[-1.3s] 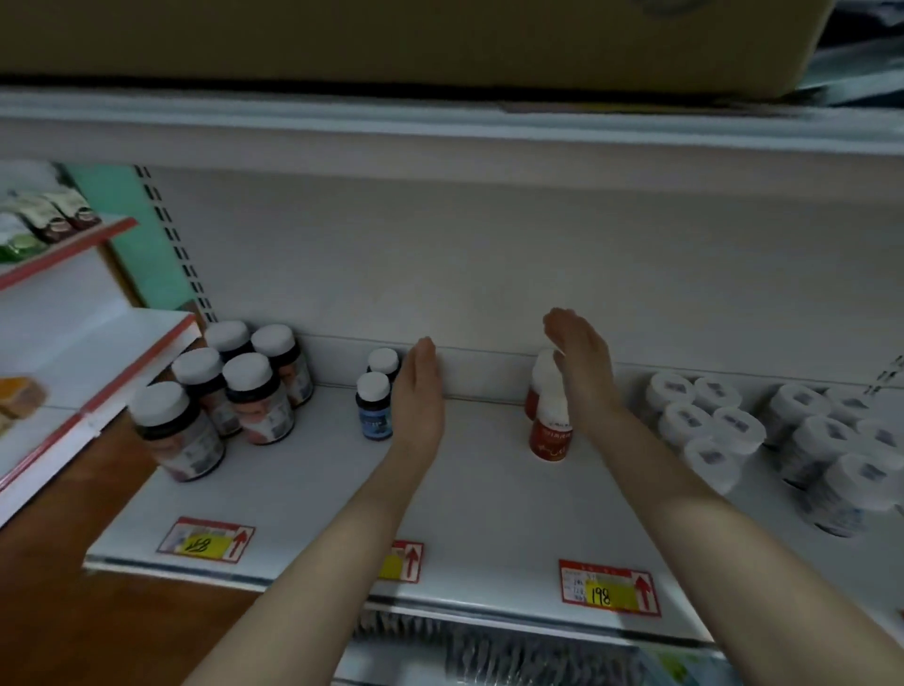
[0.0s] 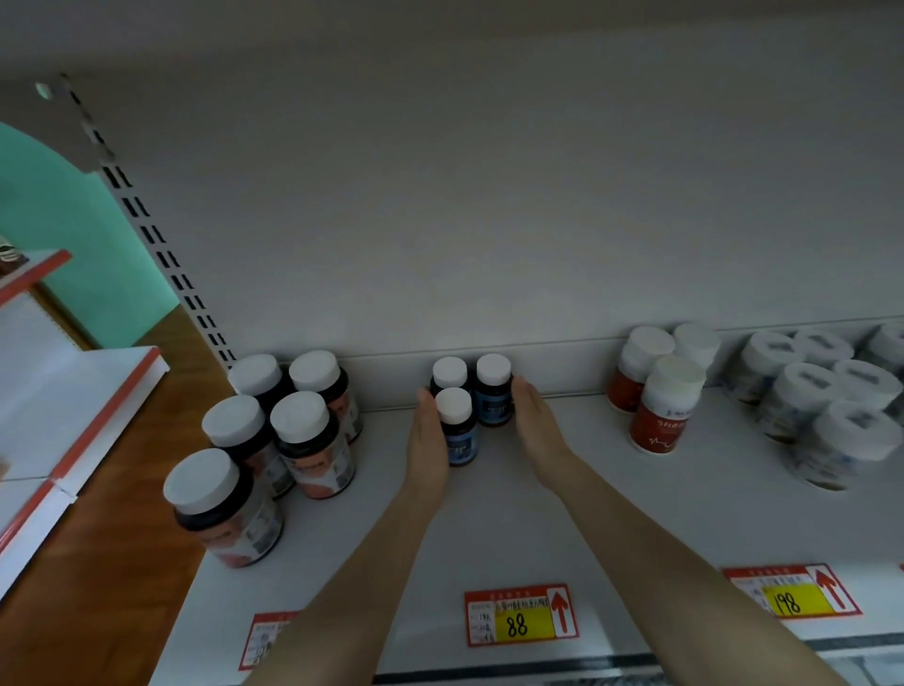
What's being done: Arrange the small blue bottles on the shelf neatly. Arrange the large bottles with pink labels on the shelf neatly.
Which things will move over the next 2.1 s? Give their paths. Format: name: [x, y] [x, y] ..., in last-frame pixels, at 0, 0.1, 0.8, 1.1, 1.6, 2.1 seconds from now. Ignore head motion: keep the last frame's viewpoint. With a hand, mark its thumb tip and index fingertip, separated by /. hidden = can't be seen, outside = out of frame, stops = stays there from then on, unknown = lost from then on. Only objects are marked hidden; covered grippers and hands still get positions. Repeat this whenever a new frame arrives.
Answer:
left hand: [426, 392]/[441, 376] [425, 391]/[440, 376] [396, 373]/[394, 364] [316, 353]/[324, 338] [39, 403]/[108, 376] [187, 418]/[256, 409]
right hand: [518, 378]/[512, 372] [516, 378]/[512, 371] [533, 346]/[527, 345] [478, 311]/[472, 308] [352, 352]/[365, 349] [361, 396]/[365, 391]

